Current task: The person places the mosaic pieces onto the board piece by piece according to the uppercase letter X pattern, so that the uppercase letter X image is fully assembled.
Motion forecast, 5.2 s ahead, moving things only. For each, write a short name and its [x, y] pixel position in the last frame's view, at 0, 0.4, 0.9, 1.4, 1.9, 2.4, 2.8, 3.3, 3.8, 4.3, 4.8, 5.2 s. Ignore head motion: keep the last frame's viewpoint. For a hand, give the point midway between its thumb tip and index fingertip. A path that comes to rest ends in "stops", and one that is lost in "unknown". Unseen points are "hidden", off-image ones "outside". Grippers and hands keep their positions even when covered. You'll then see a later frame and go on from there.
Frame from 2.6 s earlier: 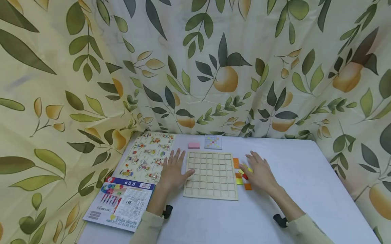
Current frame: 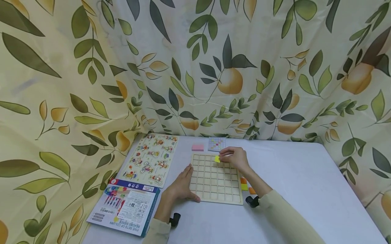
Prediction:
yellow square tile: [218, 159] [208, 159] [202, 162] stops
yellow square tile: [248, 169] [248, 169] [248, 169] [248, 169] [248, 169] [248, 169] [249, 169] [248, 170] [249, 171] [248, 170] [233, 165] [221, 164]
right hand: [227, 155] [217, 156] [210, 157] [209, 159] [226, 158] [250, 163] [257, 169] [257, 169] [257, 169] [257, 167] [243, 160] [230, 160]

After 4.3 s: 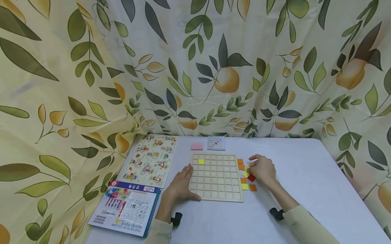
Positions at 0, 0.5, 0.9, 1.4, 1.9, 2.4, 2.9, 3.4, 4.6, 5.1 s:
yellow square tile: [247, 167] [233, 163] [221, 163] [210, 166] [207, 166] stops
right hand: [256, 164] [242, 158] [229, 158] [218, 160] [214, 162] [216, 163] [236, 163] [250, 171] [252, 170] [256, 177]

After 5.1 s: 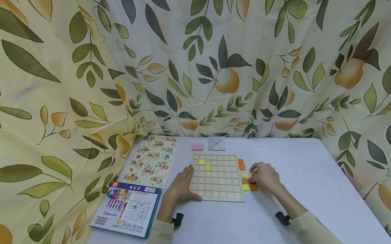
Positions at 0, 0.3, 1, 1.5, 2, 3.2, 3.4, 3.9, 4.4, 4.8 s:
red square tile: [251, 180] [252, 181] [249, 178] [236, 172] [220, 171] [215, 174] stops
right hand: [257, 177] [259, 178] [257, 176] [245, 166] [229, 166] [228, 168] [235, 166] [250, 170] [252, 171] [247, 166]

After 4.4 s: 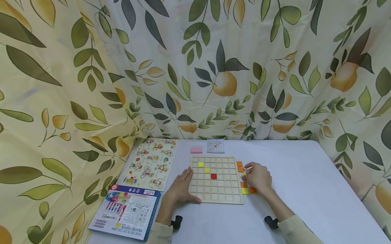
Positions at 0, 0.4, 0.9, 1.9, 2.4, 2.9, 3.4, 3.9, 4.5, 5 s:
yellow square tile: [244, 176] [237, 174] [226, 176] [220, 182] stops
yellow square tile: [245, 190] [245, 190] [245, 190] [245, 190] [245, 190] [245, 190] [245, 191] [245, 191] [242, 187] [231, 188]
right hand: [251, 173] [245, 168] [235, 170] [227, 177] [231, 174] [242, 177] [252, 188] [253, 191] [250, 182] [239, 182]

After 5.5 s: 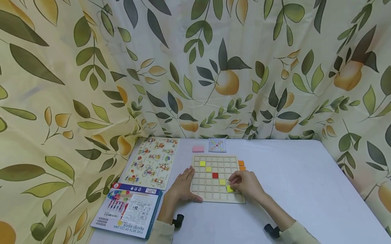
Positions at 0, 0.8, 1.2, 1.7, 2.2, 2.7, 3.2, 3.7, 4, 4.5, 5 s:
orange square tile: hidden [256, 192] [256, 192] [258, 190] [248, 179] [237, 167] [231, 164] [227, 164] stops
right hand: [237, 184] [249, 178] [259, 185] [263, 187] [255, 173] [245, 162] [238, 158] [234, 159] [233, 160] [242, 159] [247, 162]

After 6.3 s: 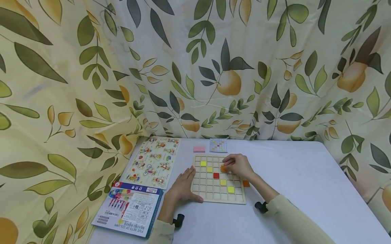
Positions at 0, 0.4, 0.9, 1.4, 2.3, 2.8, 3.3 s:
orange square tile: [246, 184] [246, 184] [246, 184] [246, 184] [247, 180] [235, 176] [222, 176]
right hand: [230, 164] [229, 166] [231, 165] [245, 166] [254, 178] [243, 172] [229, 172]

